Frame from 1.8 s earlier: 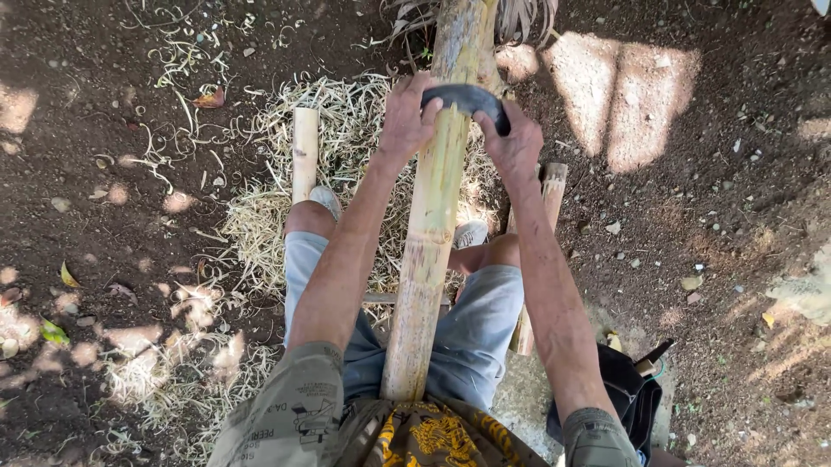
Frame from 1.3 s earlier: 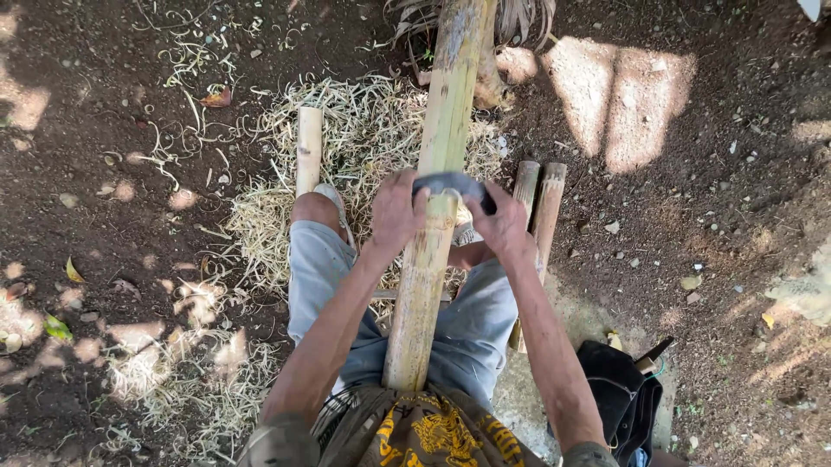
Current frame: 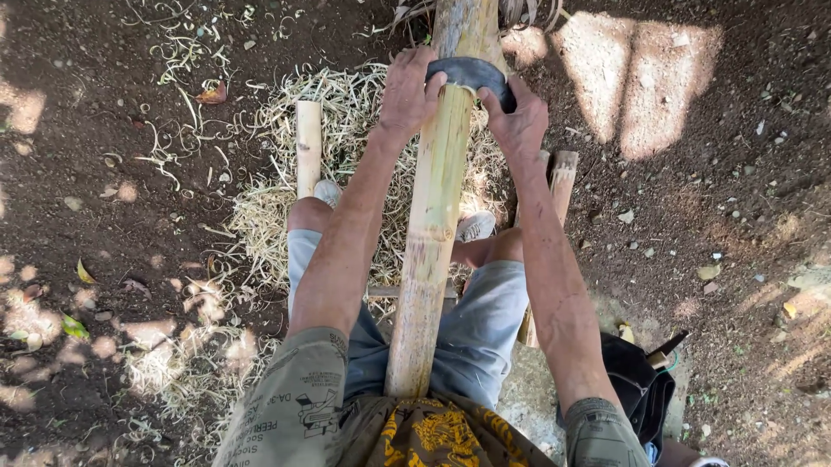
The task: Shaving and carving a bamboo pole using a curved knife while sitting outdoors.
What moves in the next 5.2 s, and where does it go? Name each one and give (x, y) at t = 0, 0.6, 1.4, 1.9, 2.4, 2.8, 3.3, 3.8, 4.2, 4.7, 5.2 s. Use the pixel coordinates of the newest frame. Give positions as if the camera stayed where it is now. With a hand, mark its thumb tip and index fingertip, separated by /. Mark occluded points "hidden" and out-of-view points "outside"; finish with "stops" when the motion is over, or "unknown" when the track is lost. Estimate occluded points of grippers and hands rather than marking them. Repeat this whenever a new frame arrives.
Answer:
curved knife with dark handle: (495, 79) (485, 169) (517, 260) (516, 242) (492, 155) (491, 63) (486, 101) (475, 205) (489, 95) (477, 132) (475, 218)
long thick bamboo pole: (436, 192) (436, 192) (435, 212) (434, 201) (426, 207) stops
left hand: (442, 77)/(435, 61) (429, 165)/(419, 151) (417, 305)/(431, 294) (437, 294)/(420, 273) (426, 157)/(415, 121) (431, 57)/(429, 43) (428, 90)/(419, 79) (412, 207)/(404, 201) (424, 88)/(421, 76) (416, 130)/(413, 124) (412, 225)/(403, 220)
right hand: (479, 94)/(501, 96) (469, 172)/(486, 174) (511, 274)/(519, 259) (509, 251)/(516, 263) (482, 163)/(499, 169) (471, 71)/(492, 83) (469, 108)/(492, 109) (457, 216)/(471, 207) (475, 101)/(499, 97) (463, 141)/(485, 138) (458, 232)/(471, 220)

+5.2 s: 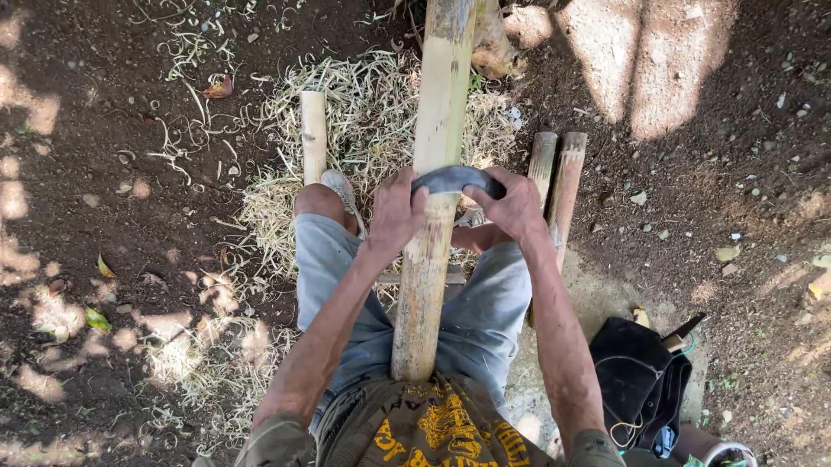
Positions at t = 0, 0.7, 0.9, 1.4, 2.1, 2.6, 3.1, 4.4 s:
curved knife with dark handle: (482, 180) (539, 183) (526, 213) (527, 241) (539, 227) (514, 193) (470, 109) (484, 43)
long thick bamboo pole: (434, 182) (438, 172) (436, 177) (439, 181) (455, 169) (459, 164) (452, 162) (452, 162)
left hand: (421, 190)/(413, 186) (428, 227)/(413, 201) (439, 264)/(418, 232) (463, 182)/(427, 161) (460, 241)/(456, 223) (460, 228)/(449, 204) (410, 61)/(411, 61) outside
right hand: (466, 194)/(478, 183) (525, 193)/(519, 198) (518, 221)/(515, 222) (519, 252)/(516, 258) (532, 235)/(523, 233) (534, 201)/(526, 193) (480, 104)/(487, 69) outside/(550, 6)

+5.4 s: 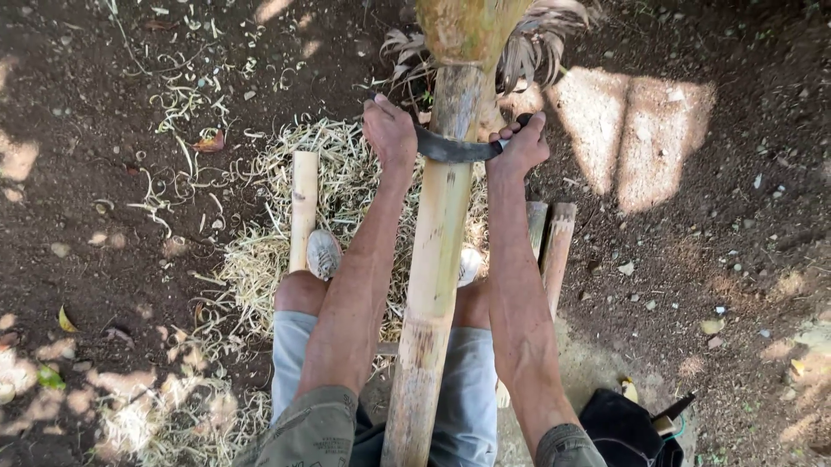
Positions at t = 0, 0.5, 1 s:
curved knife with dark handle: (470, 152) (476, 108) (471, 81)
left hand: (382, 95)/(394, 112) (389, 58)/(400, 72) (384, 29)/(398, 46)
right hand: (546, 114)/(526, 124) (545, 69)/(529, 76) (544, 38)/(523, 49)

